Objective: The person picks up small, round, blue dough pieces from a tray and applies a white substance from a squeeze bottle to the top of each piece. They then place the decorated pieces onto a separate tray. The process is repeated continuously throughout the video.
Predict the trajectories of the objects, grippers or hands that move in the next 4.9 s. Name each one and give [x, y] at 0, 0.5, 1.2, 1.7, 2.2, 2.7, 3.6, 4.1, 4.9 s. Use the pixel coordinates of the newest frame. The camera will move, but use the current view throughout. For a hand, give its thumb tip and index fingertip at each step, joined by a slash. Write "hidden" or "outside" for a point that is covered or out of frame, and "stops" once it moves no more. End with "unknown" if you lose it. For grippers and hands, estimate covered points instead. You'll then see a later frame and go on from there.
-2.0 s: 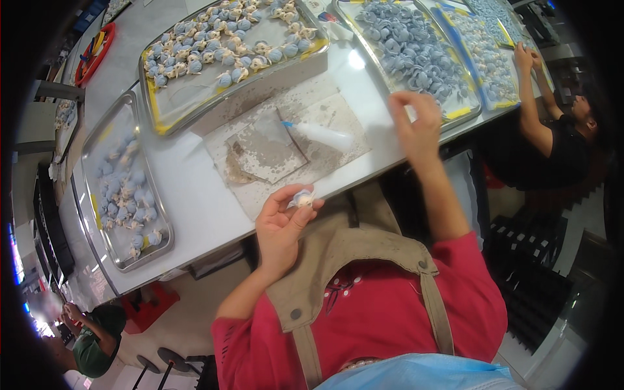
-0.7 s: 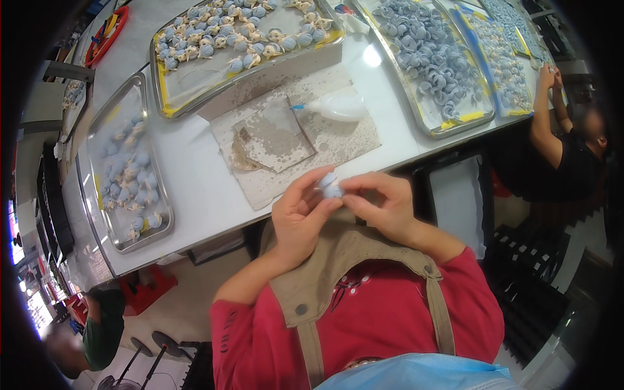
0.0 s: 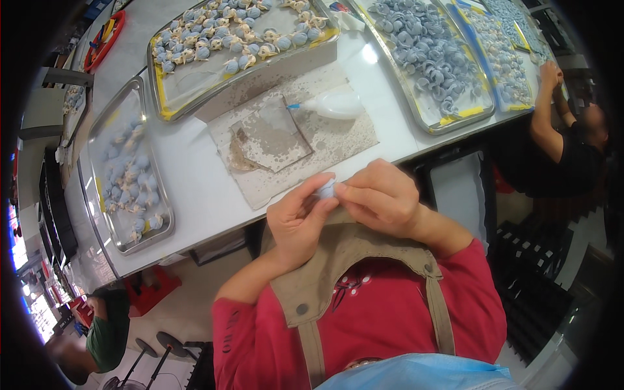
white squeeze bottle with blue tip: [333, 105] [333, 105] [333, 105] [333, 105] [333, 105] [333, 105] [333, 105] [352, 120] [373, 187]
small blue and cream figurine head: [326, 186] [323, 182] [322, 187] [332, 203] [328, 201] hidden hidden hidden hidden
small blue cap piece: [328, 192] [325, 188] [322, 192] [331, 208] [328, 206] hidden hidden hidden hidden
small blue and cream figurine head: hidden hidden hidden hidden hidden hidden [182, 96] [306, 176] [309, 188]
left hand: [332, 201]/[325, 173] [334, 201]/[321, 167] [325, 204]/[317, 168] [330, 219]/[330, 194] [325, 213]/[327, 195] [171, 168]/[156, 158] [194, 98]/[190, 81] [304, 183]/[306, 161] [316, 201]/[307, 173]
right hand: [350, 194]/[345, 186] [349, 192]/[342, 183] [334, 194]/[328, 151] [338, 214]/[318, 184] [334, 210]/[317, 180] [321, 170]/[311, 147] [347, 105]/[349, 81] [353, 130]/[358, 114] [364, 194]/[385, 168]

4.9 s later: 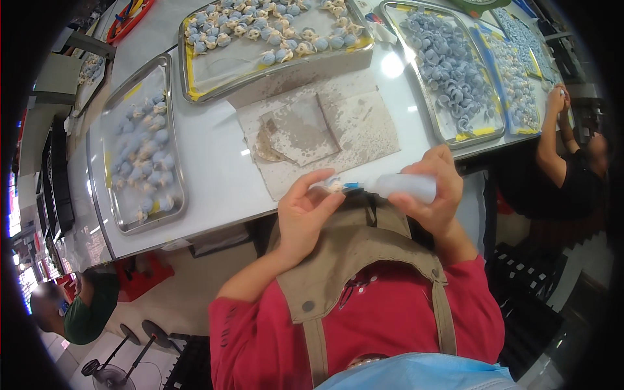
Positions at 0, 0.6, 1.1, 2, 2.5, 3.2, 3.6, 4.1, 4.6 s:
white squeeze bottle with blue tip: [402, 187] [400, 183] [400, 180] [363, 108] stops
small blue and cream figurine head: [332, 185] [333, 184] [332, 184] [327, 177] [344, 172] [338, 176] [340, 176] [342, 185] [341, 188]
small blue cap piece: hidden hidden hidden hidden [398, 149] [341, 185] [341, 183] [343, 190] [342, 193]
left hand: [339, 199]/[332, 171] [339, 199]/[330, 172] [336, 197]/[329, 172] [332, 193]/[324, 164] [351, 191]/[342, 157] [345, 195]/[336, 164] [346, 193]/[339, 163] [350, 199]/[342, 175] [347, 202]/[342, 176]
right hand: [389, 195]/[410, 173] [387, 190]/[407, 170] [388, 186]/[407, 168] [442, 105]/[441, 99] [409, 150]/[408, 142] [357, 190]/[357, 177] [358, 190]/[358, 180] [362, 195]/[362, 184] [361, 195]/[363, 189]

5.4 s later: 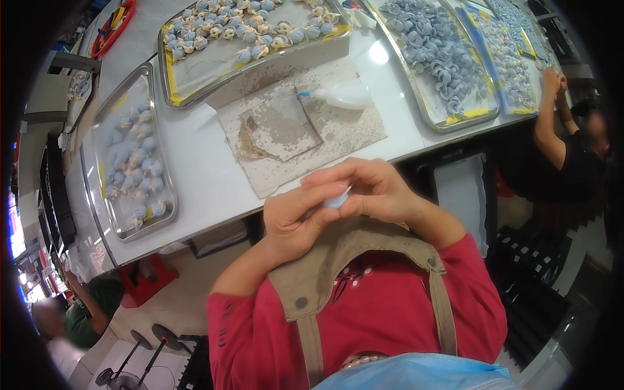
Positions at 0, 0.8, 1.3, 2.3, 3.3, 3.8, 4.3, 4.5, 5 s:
white squeeze bottle with blue tip: [342, 96] [342, 96] [342, 96] [347, 103] [381, 174] [381, 172] [381, 170] [380, 170] [342, 106]
small blue and cream figurine head: [336, 197] [324, 187] [128, 119] hidden hidden hidden hidden hidden hidden
small blue cap piece: [335, 202] [325, 191] hidden hidden hidden hidden hidden hidden hidden
small blue and cream figurine head: hidden hidden hidden [273, 132] [317, 180] [316, 180] [317, 180] [314, 180] [303, 180]
left hand: [336, 212]/[336, 187] [325, 199]/[329, 178] [130, 115]/[123, 114] [273, 137]/[273, 111] [321, 191]/[313, 168] [321, 190]/[312, 168] [319, 187]/[311, 168] [314, 187]/[308, 170] [304, 189]/[296, 168]
right hand: [339, 210]/[315, 177] [329, 201]/[309, 173] [374, 107]/[371, 98] [352, 116]/[361, 92] [371, 180]/[389, 159] [371, 178]/[389, 159] [371, 176]/[390, 157] [371, 175]/[388, 156] [361, 97]/[366, 94]

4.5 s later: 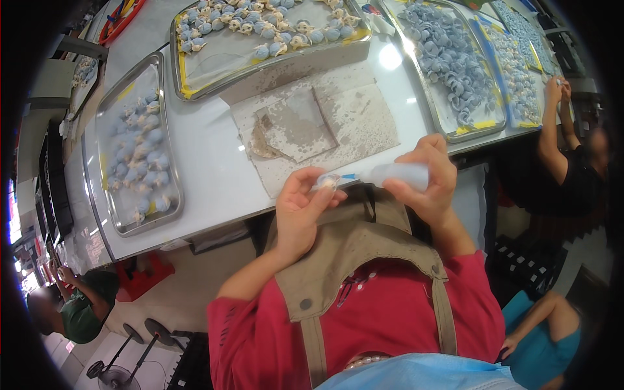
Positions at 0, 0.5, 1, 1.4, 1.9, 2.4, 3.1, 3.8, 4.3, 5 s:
white squeeze bottle with blue tip: [396, 176] [359, 110] [362, 98] stops
small blue and cream figurine head: [328, 182] [318, 182] [334, 181] [342, 178] [338, 180] [339, 182] [339, 189] [338, 190] [339, 197] [348, 204]
small blue cap piece: hidden hidden hidden hidden hidden [347, 193] [340, 197] [338, 194] [339, 202] [347, 209]
left hand: [328, 190]/[322, 172] [320, 191]/[311, 170] [338, 192]/[330, 169] [346, 187]/[342, 168] [341, 190]/[336, 168] [349, 205]/[336, 168] [345, 206]/[339, 176] [342, 200]/[340, 179] [346, 212]/[343, 184] [353, 227]/[350, 188]
right hand: [386, 181]/[403, 164] [378, 103]/[383, 100] [434, 79]/[432, 71] [443, 86]/[441, 76] [445, 100]/[449, 87] [360, 202]/[360, 186] [354, 203]/[356, 193] [353, 201]/[354, 195] [356, 204]/[359, 198] [355, 223]/[332, 181]

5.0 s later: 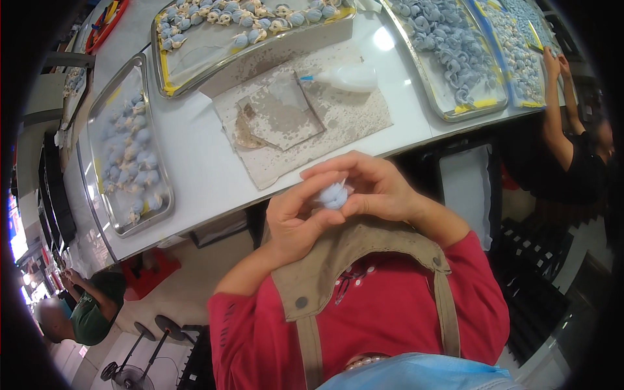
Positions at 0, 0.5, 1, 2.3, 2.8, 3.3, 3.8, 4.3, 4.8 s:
small blue and cream figurine head: [334, 192] [341, 201] [338, 194] [331, 216] [334, 212] hidden hidden hidden hidden
small blue cap piece: [333, 198] [340, 206] [337, 199] [329, 220] [335, 215] hidden hidden hidden hidden
left hand: [342, 216]/[337, 175] [343, 217]/[348, 189] [347, 225]/[344, 179] [327, 228]/[330, 209] [335, 226]/[338, 205] [246, 179]/[230, 166] [129, 196]/[115, 192] [129, 161]/[122, 151] [190, 25]/[176, 17]
right hand: [343, 212]/[317, 169] [342, 218]/[316, 183] [344, 211]/[324, 171] [336, 238]/[324, 204] [341, 225]/[335, 198] [313, 182]/[303, 151] [389, 113]/[384, 105] [381, 115]/[377, 107] [375, 117]/[372, 109]

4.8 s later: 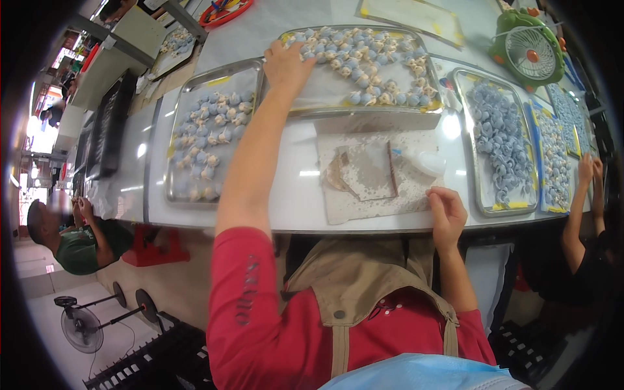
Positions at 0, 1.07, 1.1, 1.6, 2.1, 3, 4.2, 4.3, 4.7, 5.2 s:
white squeeze bottle with blue tip: [424, 162] [424, 162] [424, 162] [433, 188] [442, 239] [431, 249] [439, 235] [442, 213] [425, 189] [425, 189]
small blue and cream figurine head: hidden [328, 139] [336, 156] [378, 228] [382, 231] [379, 236] [377, 232] [378, 231] [382, 237] [390, 240]
left hand: [312, 60]/[303, 46] [337, 142]/[336, 120] [344, 166]/[344, 141] [377, 229]/[382, 216] [383, 244]/[386, 222] [383, 249]/[382, 226] [378, 242]/[376, 222] [377, 240]/[375, 221] [378, 246]/[379, 224] [388, 250]/[388, 230]
right hand: [433, 197]/[433, 190] [442, 177]/[445, 167] [443, 170]/[448, 158] [429, 196]/[439, 183] [440, 244]/[452, 228] [417, 255]/[441, 240] [435, 235]/[451, 224] [444, 210]/[455, 201] [467, 174]/[471, 169] [484, 164]/[491, 156]

